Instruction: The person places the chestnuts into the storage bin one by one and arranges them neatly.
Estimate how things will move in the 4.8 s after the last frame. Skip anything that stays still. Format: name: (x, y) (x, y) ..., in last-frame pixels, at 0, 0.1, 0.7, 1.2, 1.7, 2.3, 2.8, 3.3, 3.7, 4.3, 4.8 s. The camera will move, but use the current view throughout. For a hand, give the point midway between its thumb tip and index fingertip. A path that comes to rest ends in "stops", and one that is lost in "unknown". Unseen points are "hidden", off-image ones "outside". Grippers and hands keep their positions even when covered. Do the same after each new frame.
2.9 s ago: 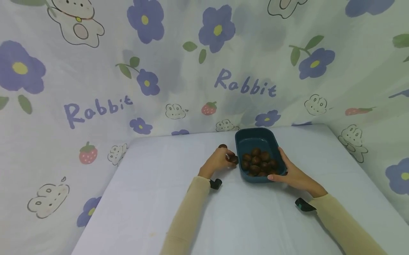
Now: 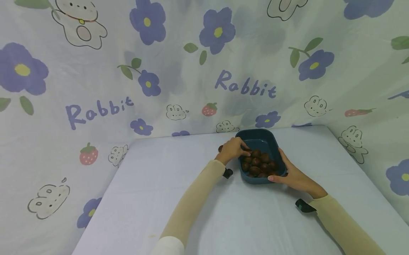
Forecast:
brown chestnut: (222, 149) (222, 149) (222, 149) (222, 149) (222, 149) (223, 148) (223, 148) (223, 146) (227, 144) (234, 138) (240, 139)
left hand: (244, 153) (244, 154) (246, 154) (228, 137) (214, 142) (217, 149) (216, 149) (217, 147) (219, 145) (228, 139) (234, 140)

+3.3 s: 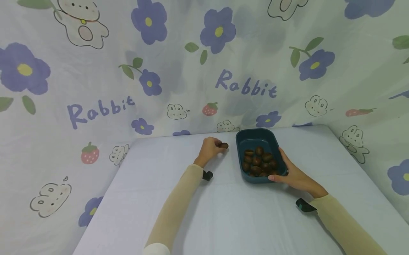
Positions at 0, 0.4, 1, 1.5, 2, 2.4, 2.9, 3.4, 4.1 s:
brown chestnut: (224, 145) (227, 144) (235, 138) (241, 139) (243, 142) (244, 145) (245, 149) stops
left hand: (217, 147) (220, 144) (228, 139) (235, 140) (238, 142) (239, 146) (240, 149) (240, 151) (239, 143)

